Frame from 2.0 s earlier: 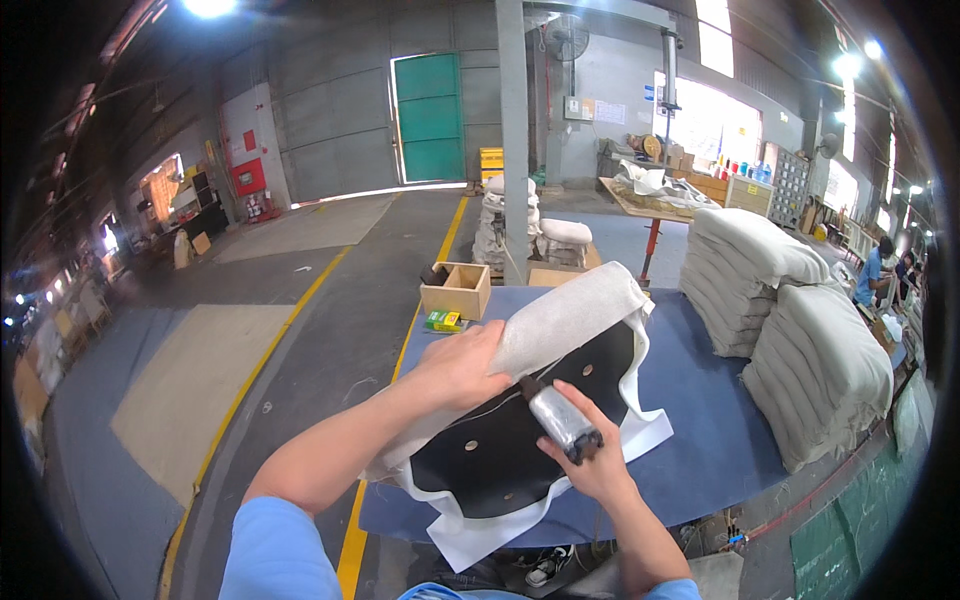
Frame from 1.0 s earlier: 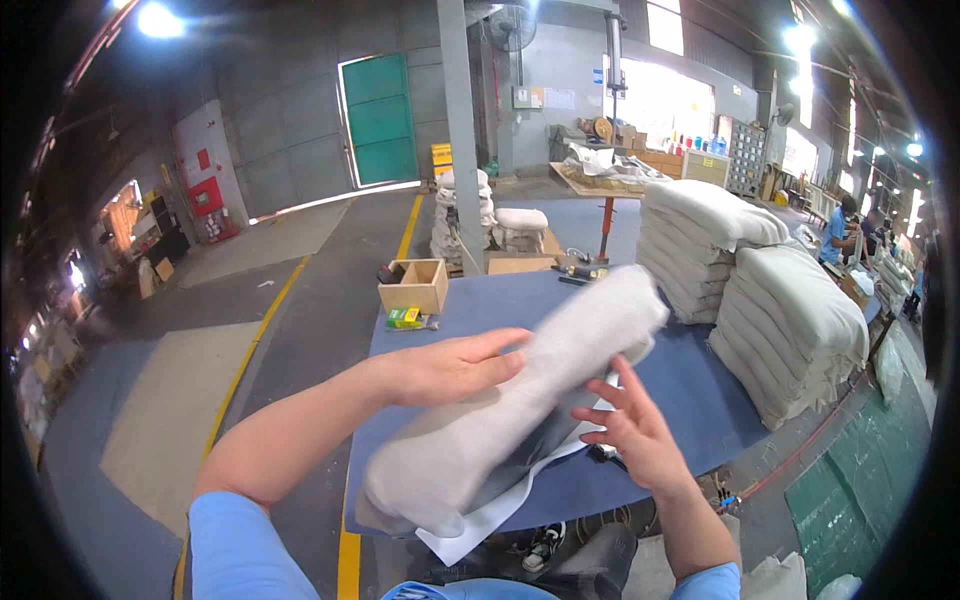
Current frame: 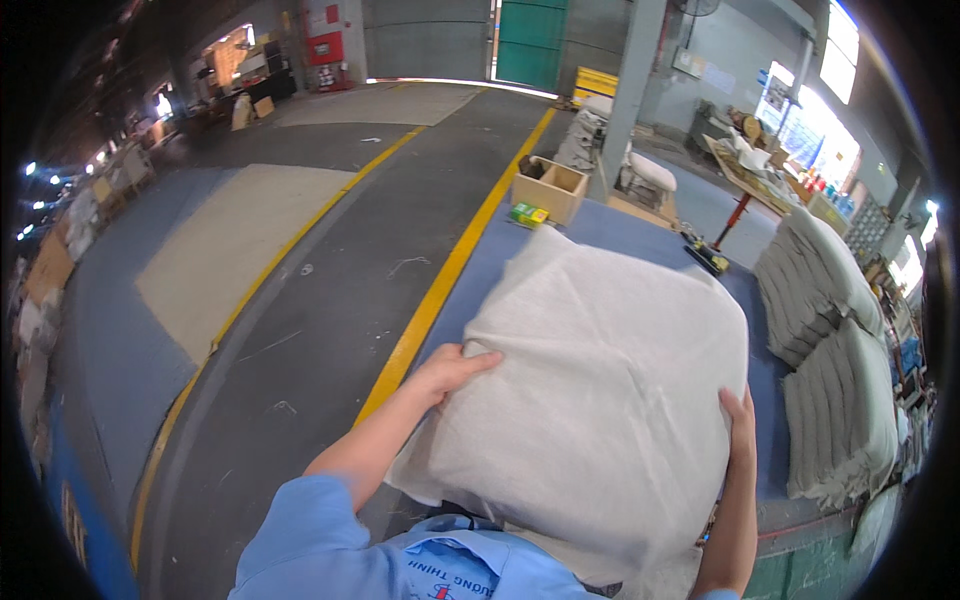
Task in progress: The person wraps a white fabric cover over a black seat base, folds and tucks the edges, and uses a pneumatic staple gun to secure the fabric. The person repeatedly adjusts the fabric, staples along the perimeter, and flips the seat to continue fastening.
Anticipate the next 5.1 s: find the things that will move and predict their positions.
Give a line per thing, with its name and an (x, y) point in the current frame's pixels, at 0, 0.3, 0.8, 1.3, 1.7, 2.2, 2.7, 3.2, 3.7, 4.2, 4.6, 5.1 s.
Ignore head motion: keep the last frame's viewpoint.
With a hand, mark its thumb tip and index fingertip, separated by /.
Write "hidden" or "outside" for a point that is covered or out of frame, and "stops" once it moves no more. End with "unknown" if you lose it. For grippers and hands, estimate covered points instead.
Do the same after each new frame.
black seat base with white fabric cover: (585, 397) (516, 372) (507, 374) (519, 368) (521, 371) (528, 372) (528, 371) (527, 373) (528, 373) (519, 373) (513, 362) (505, 362)
left hand: (501, 357)/(486, 358) (444, 381)/(434, 381) (411, 320)/(411, 323) (412, 368)/(417, 369) (390, 333)/(408, 344) (413, 303)/(419, 317) (406, 280)/(411, 293) (394, 337)/(400, 353) (396, 341)/(404, 355) (389, 343)/(401, 346) (398, 344)/(398, 345) (409, 355)/(415, 369)
right hand: (722, 391)/(726, 369) (607, 350)/(623, 322) (512, 454)/(519, 404) (436, 460)/(415, 435) (413, 451)/(408, 433) (416, 453)/(410, 438) (419, 459)/(407, 439) (417, 457)/(408, 437) (413, 461)/(405, 439) (413, 468)/(407, 449) (444, 490)/(420, 454) (581, 389)/(591, 341)

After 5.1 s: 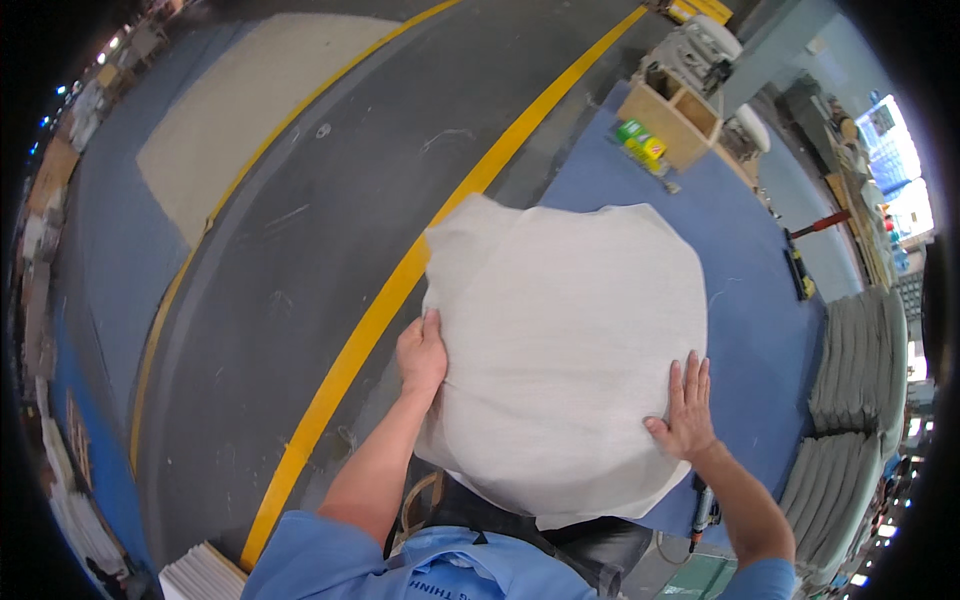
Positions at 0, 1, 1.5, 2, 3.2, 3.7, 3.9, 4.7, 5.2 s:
black seat base with white fabric cover: (564, 357) (544, 352) (557, 358) (565, 352) (560, 339) (567, 355) (559, 358) stops
left hand: (432, 311)/(437, 325) (423, 323)/(442, 335) (424, 309)/(433, 320) (423, 310)/(424, 330) (453, 328)/(467, 347) (426, 306)/(429, 327) (427, 305)/(427, 319) (435, 311)/(446, 323) (434, 300)/(431, 321)

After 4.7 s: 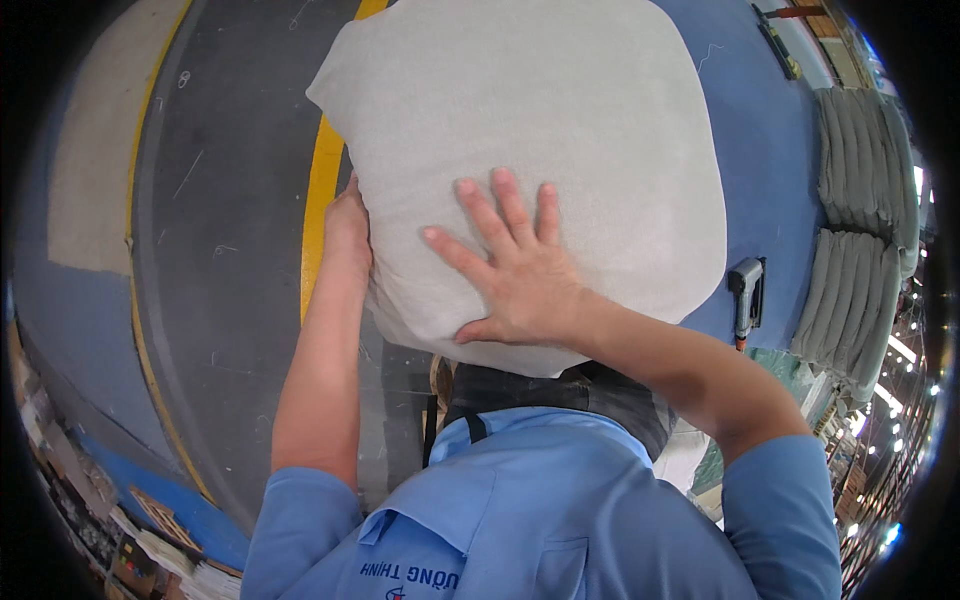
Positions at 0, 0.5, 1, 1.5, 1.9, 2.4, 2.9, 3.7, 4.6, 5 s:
black seat base with white fabric cover: (525, 172) (534, 169) (518, 161) (513, 157) (518, 169) (535, 163) (525, 170) (523, 173) (540, 155) (534, 156)
left hand: (356, 171)/(379, 178) (352, 159)/(363, 183) (348, 175)/(375, 187) (324, 183)/(353, 185) (356, 212)/(363, 205) (348, 183)/(350, 189) (358, 174)/(365, 183) (364, 170)/(387, 183) (364, 180)/(382, 188) (355, 164)/(370, 162)
right hand: (466, 332)/(430, 232) (404, 331)/(372, 258) (536, 227)/(549, 119) (386, 231)/(363, 153) (374, 223)/(352, 159) (373, 218)/(346, 159) (643, 237)/(655, 154) (398, 306)/(367, 243) (339, 178)/(340, 119) (657, 108)/(692, 85)

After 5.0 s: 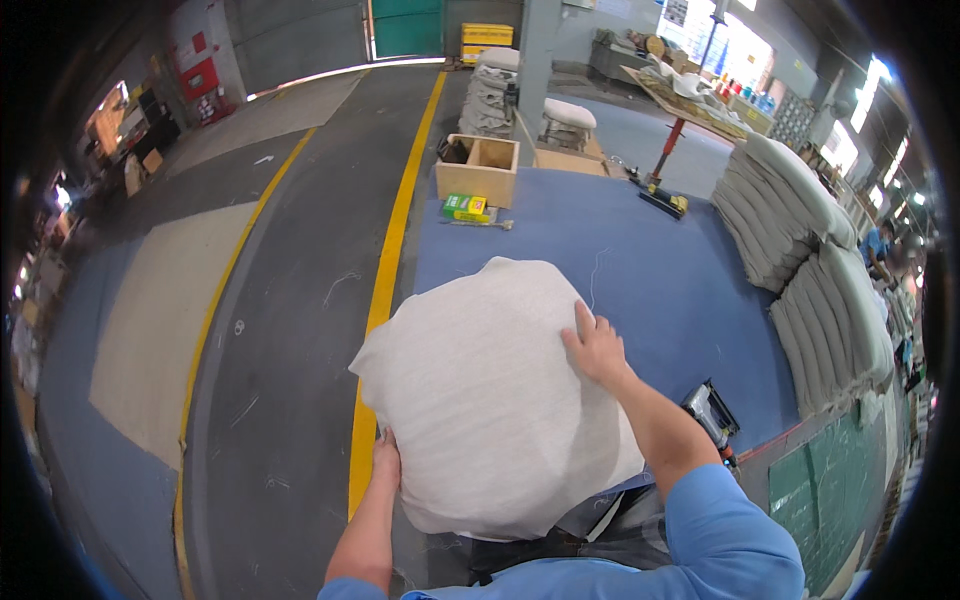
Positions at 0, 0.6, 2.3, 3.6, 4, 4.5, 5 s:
black seat base with white fabric cover: (498, 397) (494, 412) (534, 406) (529, 410) (519, 405) stops
silver pneumatic staple gun: (710, 415) (710, 415) (710, 415) (716, 419) (711, 414) (664, 505) (615, 507)
left hand: (387, 420)/(398, 420) (396, 427)/(399, 420) (614, 478)/(604, 480) (592, 487)/(578, 487) stops
right hand: (561, 334)/(582, 302) (580, 355)/(591, 380) (607, 486)/(605, 462) (717, 421)/(724, 415) (708, 420)/(716, 403) (652, 525)/(648, 496) (609, 523)/(611, 486)

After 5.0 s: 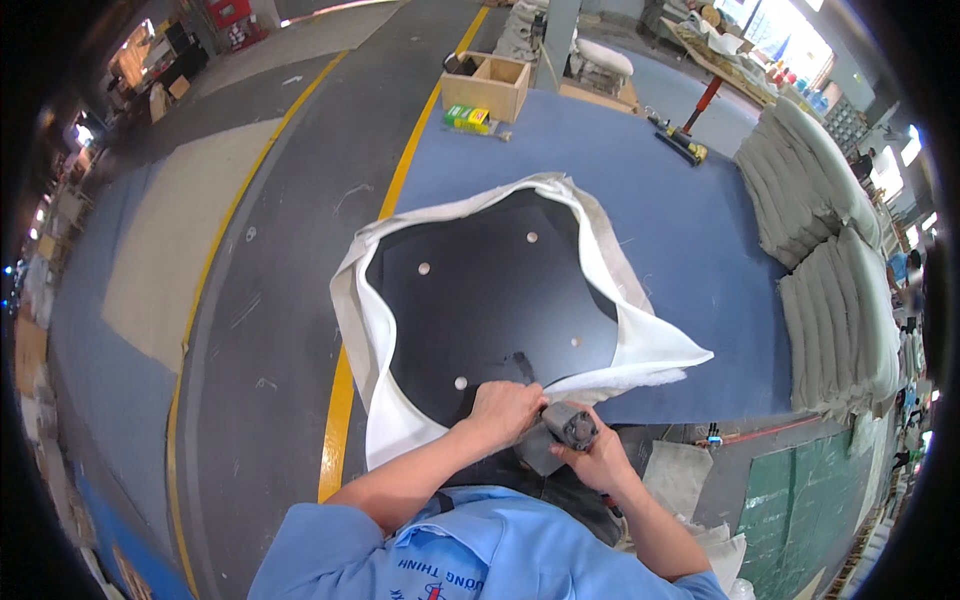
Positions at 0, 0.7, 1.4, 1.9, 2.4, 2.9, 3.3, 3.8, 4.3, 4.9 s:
black seat base with white fabric cover: (489, 307) (495, 311) (496, 309) (439, 258) (604, 290) (695, 332) (702, 339) (749, 361) (700, 301) (702, 248)
silver pneumatic staple gun: (561, 432) (715, 372) (699, 372) stops
left hand: (548, 399)/(531, 403) (347, 313)/(336, 308) (368, 304)/(362, 315) (327, 129)/(314, 147) (599, 139)/(614, 125) (650, 232)/(693, 213) (636, 337)/(638, 271) (860, 207)/(823, 209) (877, 234)/(844, 170) (759, 93)/(753, 130)
right hand: (552, 449)/(563, 408) (705, 378)/(726, 345) (607, 341)/(624, 331) (522, 370)/(538, 371) (729, 329)/(685, 319) (803, 165)/(696, 238) (775, 223)/(711, 279) (779, 313)/(722, 343) (661, 339)/(645, 310) (607, 328)/(600, 301)

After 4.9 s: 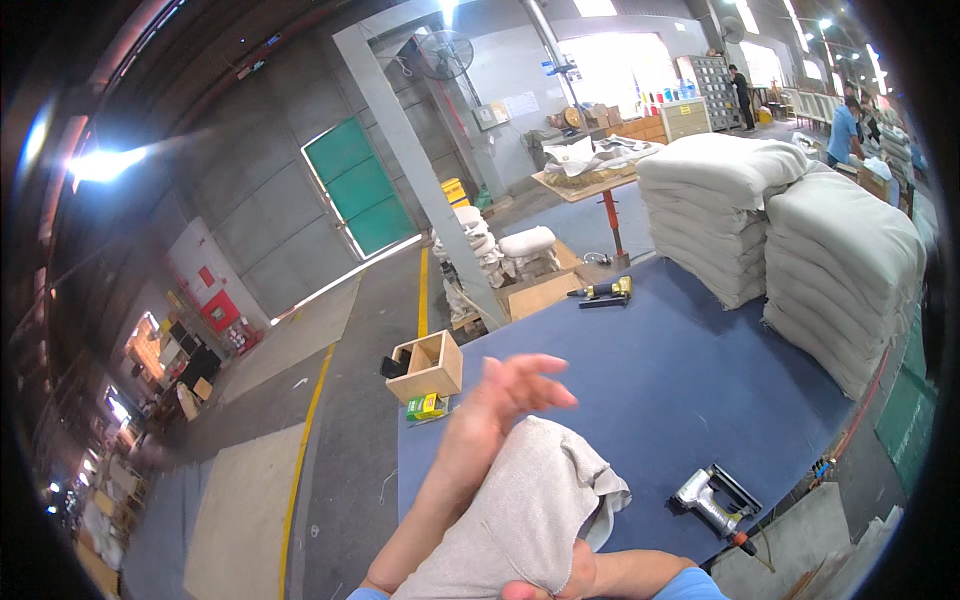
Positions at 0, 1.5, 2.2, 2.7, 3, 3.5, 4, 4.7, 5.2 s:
black seat base with white fabric cover: (518, 517) (501, 521) (450, 524) (394, 581) (407, 596) outside outside (425, 598) outside
silver pneumatic staple gun: (715, 501) (715, 501) (715, 501) (715, 501) (715, 501) (715, 501) (715, 501) (671, 511) outside
left hand: (483, 355)/(541, 351) (470, 437)/(513, 414) (412, 519)/(403, 419) (350, 540)/(326, 475) (354, 587)/(323, 526) outside/(327, 570) outside/(297, 578) (314, 577)/(309, 535) (346, 572)/(323, 523)
right hand: (488, 590)/(488, 569) outside outside (372, 596)/(382, 587) outside outside (544, 546)/(546, 531) (649, 509)/(662, 482) outside/(398, 565)

